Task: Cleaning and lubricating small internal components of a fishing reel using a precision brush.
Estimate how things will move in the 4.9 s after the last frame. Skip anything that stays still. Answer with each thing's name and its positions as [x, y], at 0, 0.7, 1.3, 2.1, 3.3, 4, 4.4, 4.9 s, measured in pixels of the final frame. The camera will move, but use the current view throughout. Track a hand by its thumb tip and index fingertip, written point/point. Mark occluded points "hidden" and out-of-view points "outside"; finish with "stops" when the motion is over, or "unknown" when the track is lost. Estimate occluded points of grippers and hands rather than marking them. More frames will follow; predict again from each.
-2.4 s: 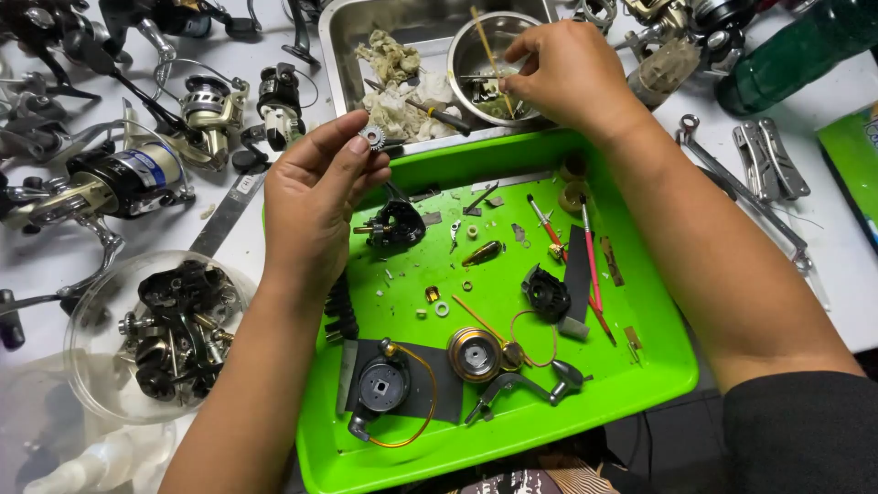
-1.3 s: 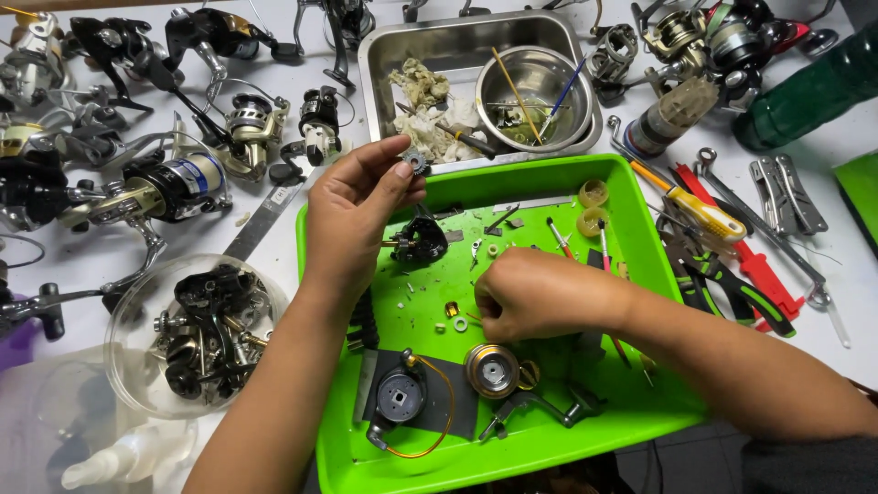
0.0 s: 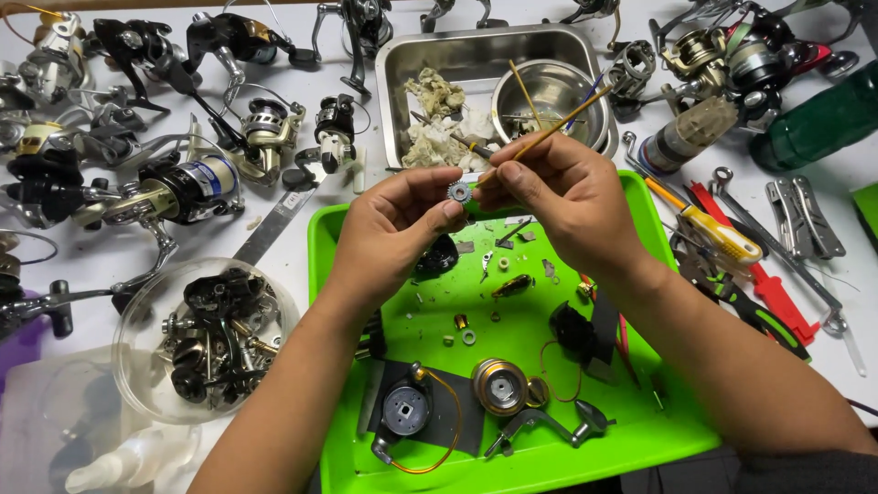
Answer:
small silver gear: [460, 192] [470, 199] [471, 201] [470, 200] [476, 203] [464, 198] stops
thin wooden stick: [543, 136] [542, 143] [545, 142] [541, 144] [552, 153] [543, 140] [538, 143] [532, 142]
left hand: [458, 206]/[455, 173] [460, 208]/[466, 179] [458, 208]/[466, 182] [461, 206]/[469, 179] [465, 213]/[469, 184] [462, 215]/[457, 178] [459, 214]/[456, 176] [459, 215]/[456, 186]
right hand: [506, 167]/[492, 161] [502, 181]/[492, 167] [504, 178]/[497, 171] [496, 179]/[489, 179] [507, 185]/[497, 176] [503, 177]/[493, 175] [494, 178]/[484, 176] [491, 178]/[481, 179]

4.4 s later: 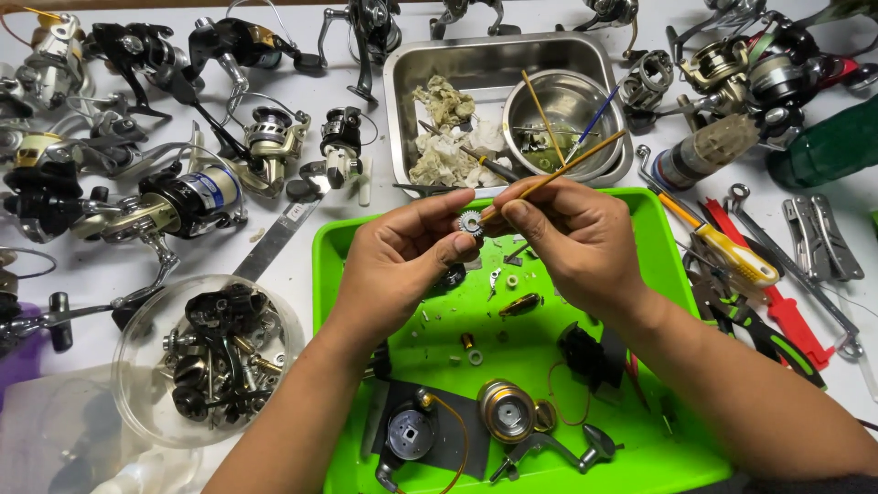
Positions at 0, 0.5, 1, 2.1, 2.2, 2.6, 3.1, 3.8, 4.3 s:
thin wooden stick: [556, 174] [550, 174] [559, 184] [563, 179] [562, 177] [561, 183] [561, 186] [558, 198] [560, 211]
left hand: [469, 240]/[467, 199] [469, 241]/[467, 209] [471, 242]/[469, 209] [471, 241]/[476, 207] [472, 239]/[476, 208] [474, 241]/[479, 208] [474, 241]/[482, 208] [478, 244]/[478, 211] [476, 245]/[474, 211]
right hand: [507, 206]/[497, 203] [503, 206]/[494, 205] [509, 211]/[496, 207] [522, 211]/[524, 193] [520, 209]/[522, 192] [519, 211]/[518, 201] [521, 211]/[520, 205] [515, 217]/[514, 216] [506, 227]/[508, 217]

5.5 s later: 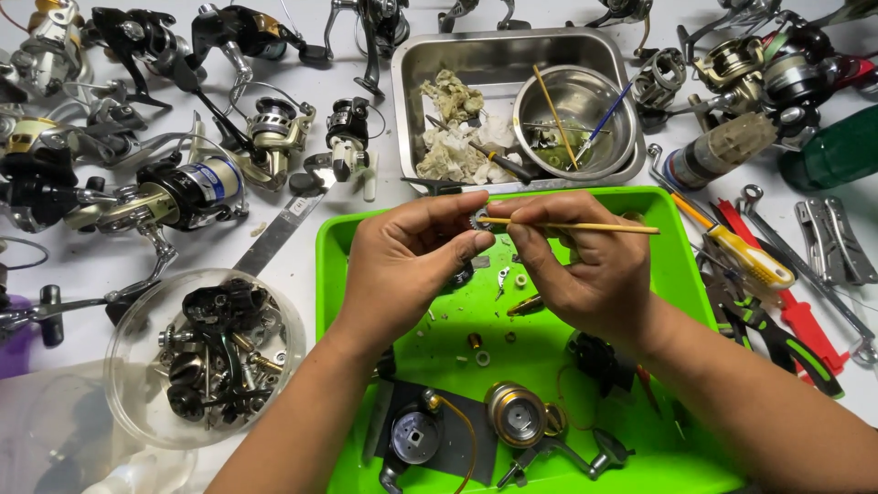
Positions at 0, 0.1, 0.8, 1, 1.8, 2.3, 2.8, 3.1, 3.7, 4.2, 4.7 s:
thin wooden stick: [569, 225] [569, 226] [573, 213] [588, 197] [585, 194] [583, 191] [582, 195] [584, 195] [593, 208] stops
left hand: [488, 238]/[484, 199] [489, 239]/[485, 201] [487, 237]/[481, 194] [484, 234]/[476, 197] [487, 236]/[492, 207] [477, 227]/[483, 192] [474, 228]/[483, 207] [472, 226]/[486, 208] [483, 241]/[483, 210] [475, 229]/[484, 208] [472, 223]/[479, 210]
right hand: [517, 232]/[518, 219] [518, 229]/[518, 220] [522, 227]/[523, 216] [540, 210]/[540, 205] [535, 210]/[532, 203] [536, 210]/[532, 201] [533, 213]/[528, 204] [538, 213]/[533, 204] [537, 221]/[538, 215] stops

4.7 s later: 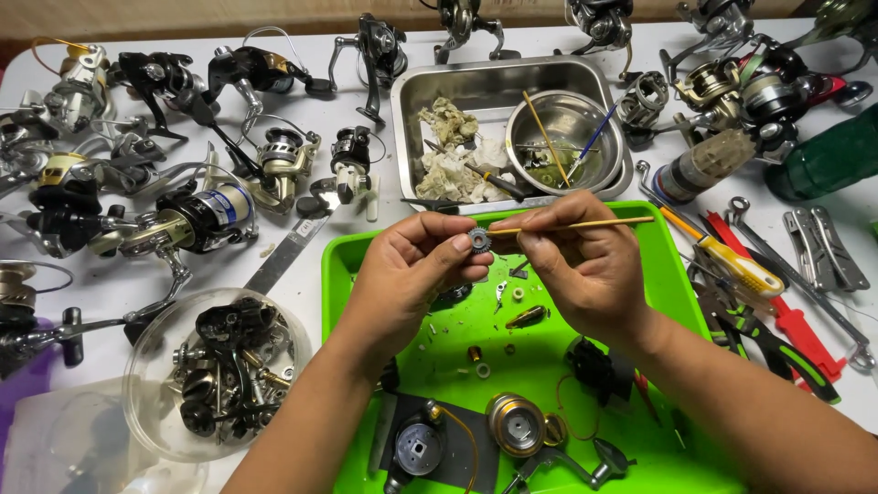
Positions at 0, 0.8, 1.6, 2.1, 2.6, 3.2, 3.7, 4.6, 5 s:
small silver gear: [479, 240] [477, 240] [474, 246] [478, 250] [486, 233] [460, 226] [437, 217] [422, 204] [425, 203]
thin wooden stick: [571, 225] [567, 229] [558, 227] [560, 224] [562, 218] [541, 242] [530, 284] [513, 343] [513, 343]
left hand: [465, 239]/[473, 227] [469, 243]/[473, 228] [469, 251]/[469, 236] [472, 251]/[474, 236] [485, 258]/[476, 223] [458, 232]/[462, 208] [431, 216]/[446, 199] [422, 207]/[418, 182] [426, 213]/[419, 181]
right hand: [525, 236]/[528, 233] [513, 239]/[519, 232] [511, 240]/[515, 233] [515, 239]/[516, 233] [518, 228]/[521, 225] [496, 238]/[498, 231] [536, 346]/[513, 315] [552, 204]/[518, 169] [538, 289]/[552, 289]

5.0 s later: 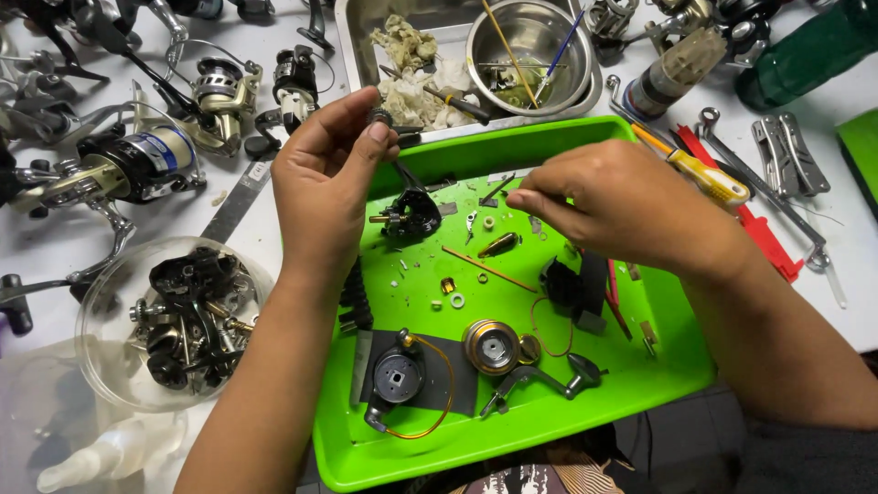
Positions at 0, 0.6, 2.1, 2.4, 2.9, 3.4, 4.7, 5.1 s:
small silver gear: [381, 119] [392, 126] [388, 127] [388, 126] [386, 124] [384, 125] [402, 129] [414, 134]
small grey sandpaper scrap: [446, 209] [446, 209] [446, 209] [446, 209] [446, 209] hidden hidden [431, 133]
left hand: [383, 130]/[372, 95] [395, 136]/[386, 106] [390, 138]/[384, 112] [388, 137]/[383, 111] [388, 133]/[382, 108] [382, 134]/[377, 110] [396, 139]/[394, 111] [410, 148]/[407, 122]
right hand: [509, 206]/[524, 208] [667, 152]/[646, 122] [512, 173]/[506, 184] [510, 197]/[503, 190] [494, 188]/[475, 173] [450, 215]/[464, 208] [458, 166]/[477, 167] [445, 137]/[432, 123]

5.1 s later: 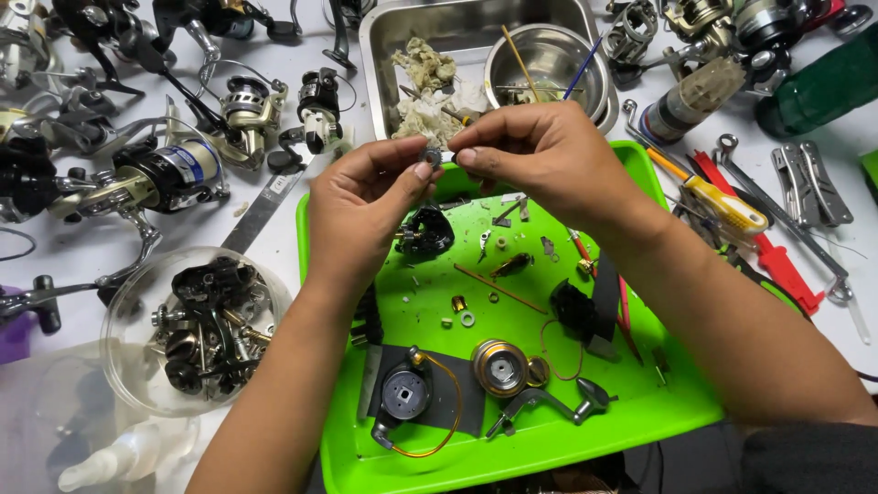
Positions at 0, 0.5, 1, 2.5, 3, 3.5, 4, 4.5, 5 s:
small silver gear: [431, 156] [444, 158] [437, 164] [446, 171] [446, 173] [451, 176] [449, 175] [447, 175] hidden
left hand: [426, 170]/[424, 145] [435, 174]/[433, 148] [430, 167]/[428, 145] [437, 177]/[441, 167] [440, 177]/[443, 167] [448, 183]/[448, 180] [450, 182]/[452, 179] [439, 177]/[442, 170] [445, 179]/[443, 172]
right hand: [460, 160]/[448, 147] [456, 168]/[453, 147] [453, 167]/[444, 155] [454, 175]/[446, 187] [459, 173]/[448, 183] [460, 170]/[447, 192] [455, 170]/[442, 194] [458, 179]/[445, 190] [456, 183]/[444, 192]

